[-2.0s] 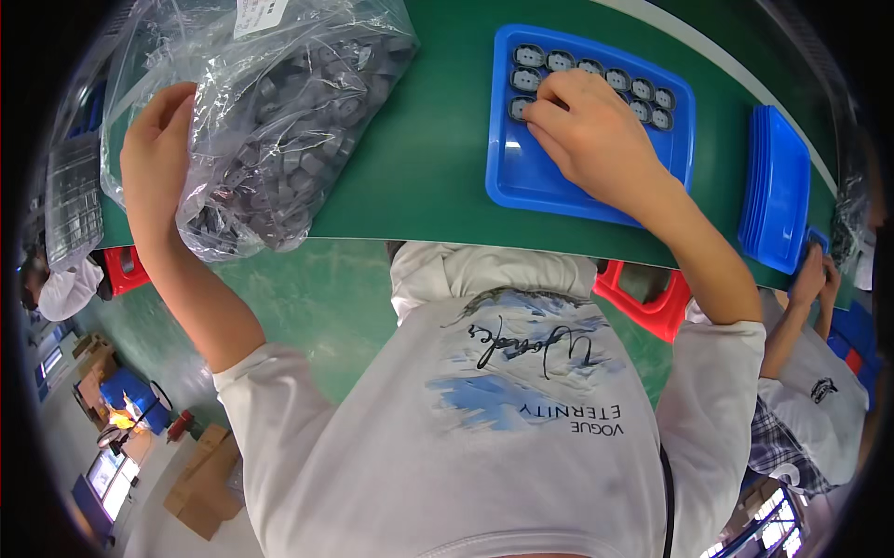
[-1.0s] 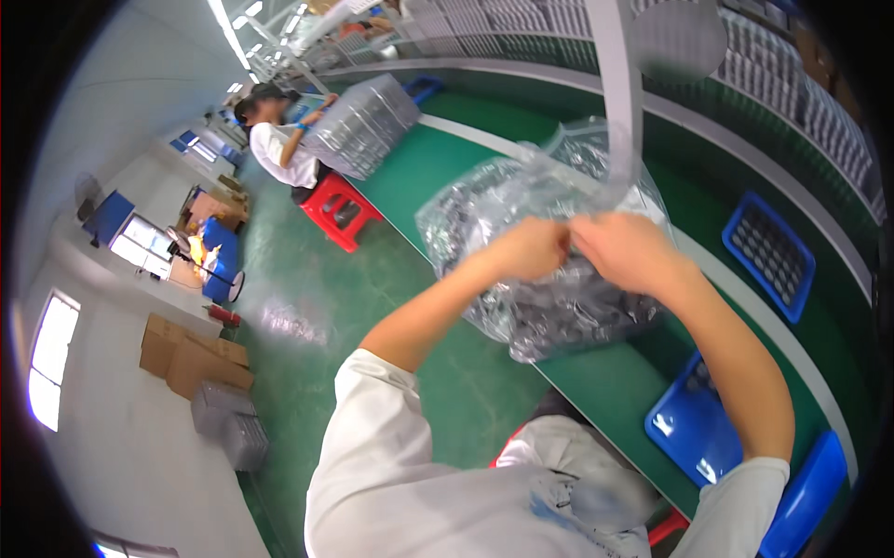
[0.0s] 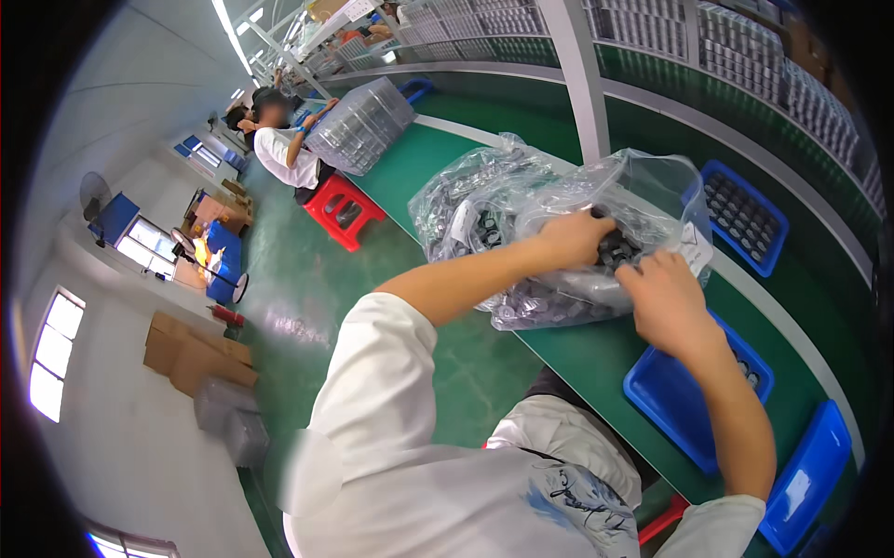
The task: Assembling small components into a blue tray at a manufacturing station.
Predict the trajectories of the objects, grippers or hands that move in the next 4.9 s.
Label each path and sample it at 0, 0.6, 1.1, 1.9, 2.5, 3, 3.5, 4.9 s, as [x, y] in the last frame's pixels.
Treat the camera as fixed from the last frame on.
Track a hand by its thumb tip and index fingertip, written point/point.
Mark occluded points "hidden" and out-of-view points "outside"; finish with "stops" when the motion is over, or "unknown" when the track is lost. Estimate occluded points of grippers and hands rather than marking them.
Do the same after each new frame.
clear plastic bag of gray components: [576, 251] [518, 234] [538, 227] stops
handful of gray components: [609, 240] [504, 177] [647, 255] [723, 411] [686, 393] [686, 392] [689, 401] [704, 403]
small round gray component: hidden hidden hidden [705, 386] [645, 390] [651, 384] hidden [664, 368]
left hand: [596, 255]/[605, 229] [520, 158]/[526, 168] [664, 259]/[672, 237] [695, 395]/[713, 375] [635, 386]/[651, 378] [643, 388]/[653, 379] [666, 380]/[669, 373] [658, 384]/[662, 375]
right hand: [640, 302]/[627, 282] [557, 210]/[552, 203] [713, 223]/[690, 210] [762, 409]/[746, 377] [676, 407]/[695, 376] [667, 403]/[676, 380] [675, 415]/[682, 403] [679, 402]/[707, 386]

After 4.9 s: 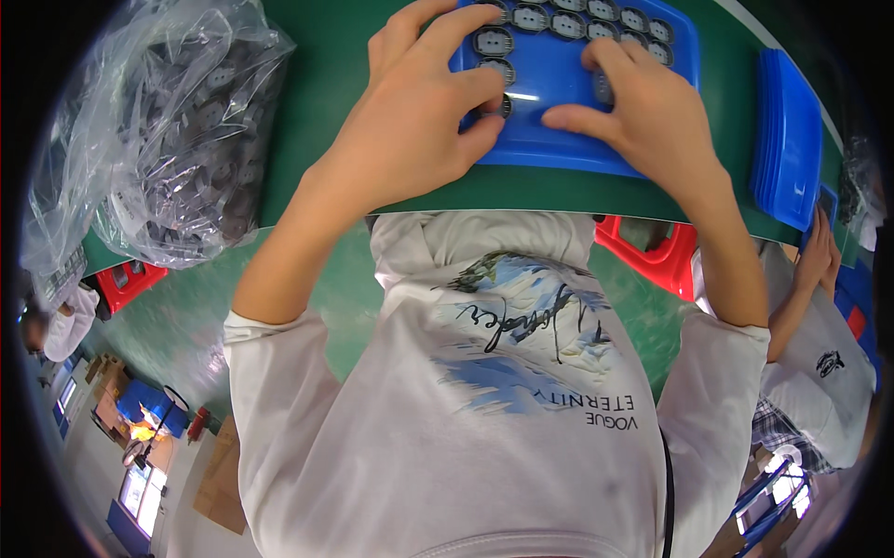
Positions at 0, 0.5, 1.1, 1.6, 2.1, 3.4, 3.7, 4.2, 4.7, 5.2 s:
handful of gray components: [603, 86] [616, 98] [619, 107] [620, 62] [607, 81] hidden hidden hidden hidden [628, 108]
small round gray component: hidden [574, 93] [568, 47] [576, 36] hidden hidden hidden hidden hidden hidden
small round gray component: hidden hidden hidden hidden [574, 73] [543, 96] [540, 78] [527, 49] [563, 57] [573, 90]
left hand: [508, 103]/[505, 88] [566, 109]/[571, 83] [570, 50]/[589, 31] [549, 41]/[561, 16] [552, 78]/[550, 63] [514, 36]/[517, 25] [531, 27]/[523, 20] [482, 45]/[484, 28] [541, 59]/[537, 51] [550, 53]/[546, 44]
right hand: [562, 105]/[589, 61] [594, 108]/[598, 73] [614, 113]/[614, 86] [583, 59]/[588, 34] [589, 79]/[597, 66] [563, 112]/[570, 102] [560, 99]/[565, 90] [548, 70]/[549, 58] [574, 89]/[581, 67] [596, 107]/[596, 84]

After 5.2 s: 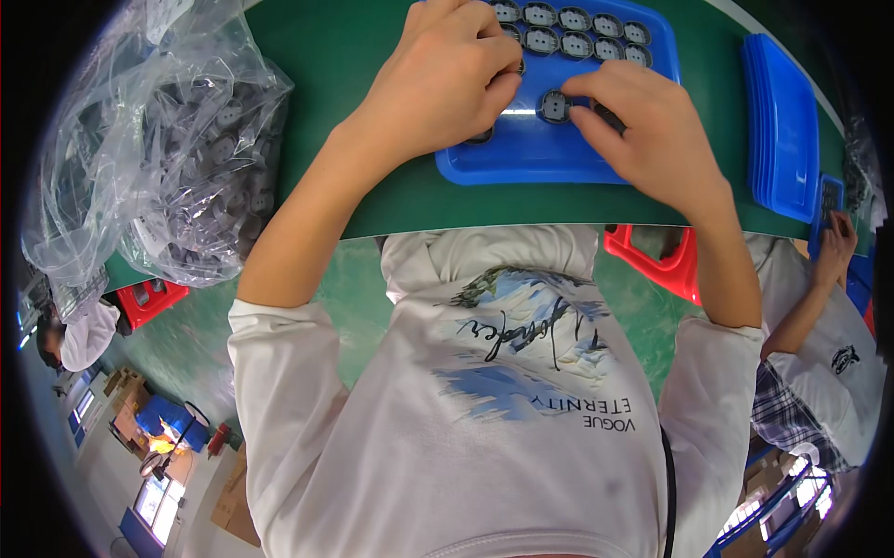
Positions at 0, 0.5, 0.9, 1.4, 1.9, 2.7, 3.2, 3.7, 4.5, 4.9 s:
handful of gray components: [609, 117] hidden hidden hidden [605, 134] [698, 121] [735, 120] [731, 134] hidden hidden
small round gray component: [555, 106] [532, 106] [543, 95] [543, 70] hidden hidden hidden hidden [544, 70] [544, 70]
small round gray component: hidden hidden hidden hidden [599, 111] [585, 136] [595, 114] [589, 99] [579, 73] [579, 73]
small round gray component: hidden hidden hidden hidden hidden hidden hidden [743, 87] [612, 105] [609, 104]
left hand: [526, 72]/[521, 64] [442, 72]/[435, 59] [441, 78]/[434, 64] [442, 79]/[436, 65] [578, 142]/[585, 98] [560, 133]/[580, 119] [581, 120]/[589, 110] [568, 87]/[570, 77] [440, 43]/[430, 37] [434, 45]/[424, 42]
right hand: [578, 120]/[576, 97] [557, 122]/[554, 96] [556, 119]/[556, 106] [557, 90]/[553, 76] [595, 74]/[554, 53] [639, 86]/[635, 83] [760, 95]/[741, 85] [751, 88]/[714, 67] [595, 107]/[617, 99] [618, 127]/[613, 108]

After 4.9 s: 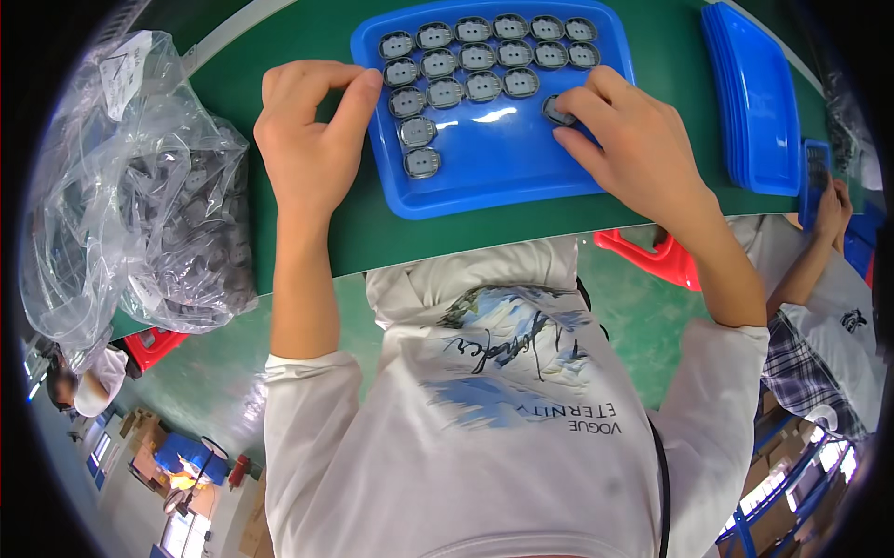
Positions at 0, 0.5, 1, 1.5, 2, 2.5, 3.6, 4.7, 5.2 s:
clear plastic bag of gray components: [147, 195] [147, 195] [147, 195] [147, 195] [147, 195] [147, 195] [147, 195] [148, 193] [183, 186]
small round gray component: [560, 109] [556, 83] stops
small round gray component: hidden hidden hidden [672, 86] [658, 108] [663, 110] [588, 83] stops
small round gray component: hidden hidden hidden hidden hidden hidden hidden [657, 107] [518, 132]
left hand: [373, 80]/[364, 79] [376, 82]/[367, 81] [379, 83]/[370, 79] [490, 53]/[494, 39] [475, 46]/[482, 23] [482, 95]/[504, 58] [552, 97]/[567, 34] [147, 222]/[134, 191] [120, 153]/[111, 141]
right hand: [576, 129]/[568, 111] [574, 104]/[564, 90] [718, 64]/[693, 43] [689, 95]/[674, 72] [665, 112]/[668, 96] [659, 124]/[663, 95] [601, 100]/[598, 91] [657, 114]/[654, 83] [523, 146]/[511, 116]

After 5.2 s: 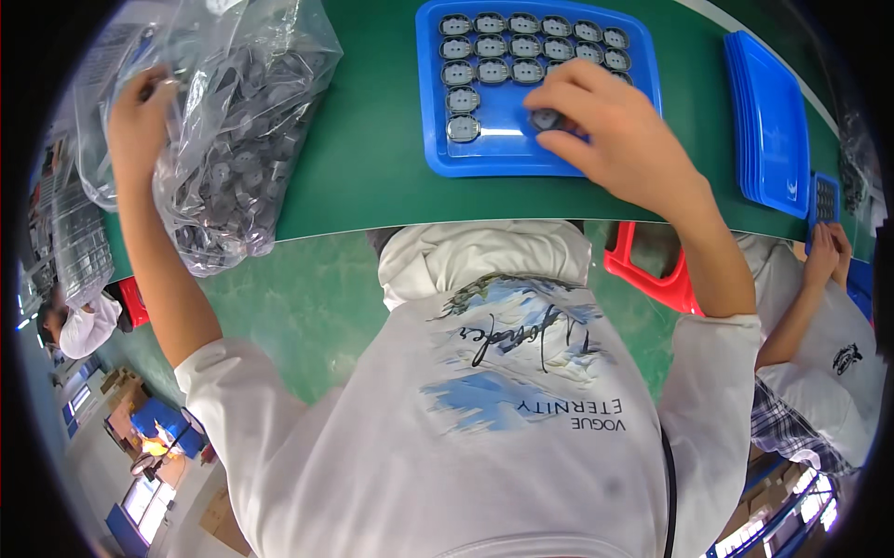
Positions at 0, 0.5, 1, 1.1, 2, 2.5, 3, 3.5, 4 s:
handful of gray components: [151, 89] [195, 192] [375, 155] [382, 155] [394, 162] [394, 163] [402, 172] [362, 159] [354, 156]
small round gray component: [546, 119] [515, 107] [505, 100] [506, 100] [497, 100] stops
small round gray component: hidden hidden hidden hidden hidden hidden [424, 147] [549, 125] [515, 137]
left hand: [166, 83]/[158, 72] [177, 214]/[195, 164] [374, 141]/[380, 125] [382, 141]/[388, 126] [394, 152]/[405, 129] [394, 150]/[405, 129] [418, 162]/[423, 139] [376, 143]/[375, 120] [376, 135]/[365, 117]
right hand: [549, 134]/[541, 104] [530, 127]/[530, 113] [521, 116]/[521, 106] [520, 117]/[520, 107] [512, 117]/[510, 103] [502, 94]/[506, 74] [491, 126]/[485, 80] [561, 147]/[566, 123] [539, 153]/[533, 137]

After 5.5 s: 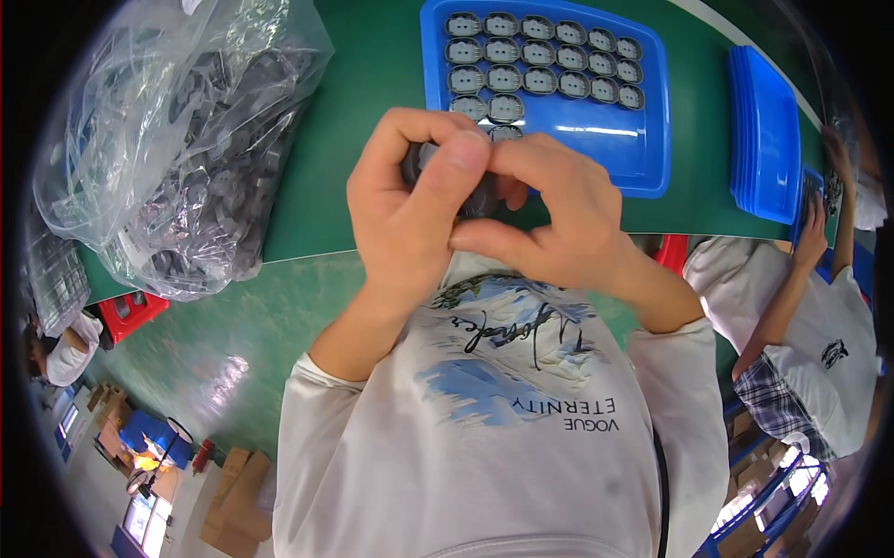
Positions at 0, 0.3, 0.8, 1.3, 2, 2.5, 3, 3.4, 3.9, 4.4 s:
handful of gray components: [447, 179] [362, 141] [318, 164] hidden hidden hidden hidden hidden hidden hidden
small round gray component: hidden [550, 147] [569, 140] [563, 133] [535, 109] stops
small round gray component: hidden hidden hidden hidden [338, 170] [453, 169] [624, 150] [603, 146] [581, 143] [541, 142]
small round gray component: hidden hidden hidden hidden hidden hidden [456, 168] [381, 128] [379, 108] [373, 101]
left hand: [457, 140]/[448, 136] [406, 117]/[374, 128] [350, 146]/[344, 121] [379, 146]/[365, 138] [343, 188]/[342, 172] [441, 192]/[442, 186] [516, 143]/[489, 128] [365, 162]/[355, 117] [388, 140]/[391, 101] [372, 131]/[373, 111]
right hand: [468, 212]/[483, 151] [558, 164]/[562, 133] [585, 151]/[587, 125] [579, 154]/[578, 138] [553, 129]/[549, 116] [540, 175]/[530, 141] [628, 152]/[612, 120] [590, 152]/[582, 138] [594, 162]/[592, 144] [557, 162]/[559, 150]

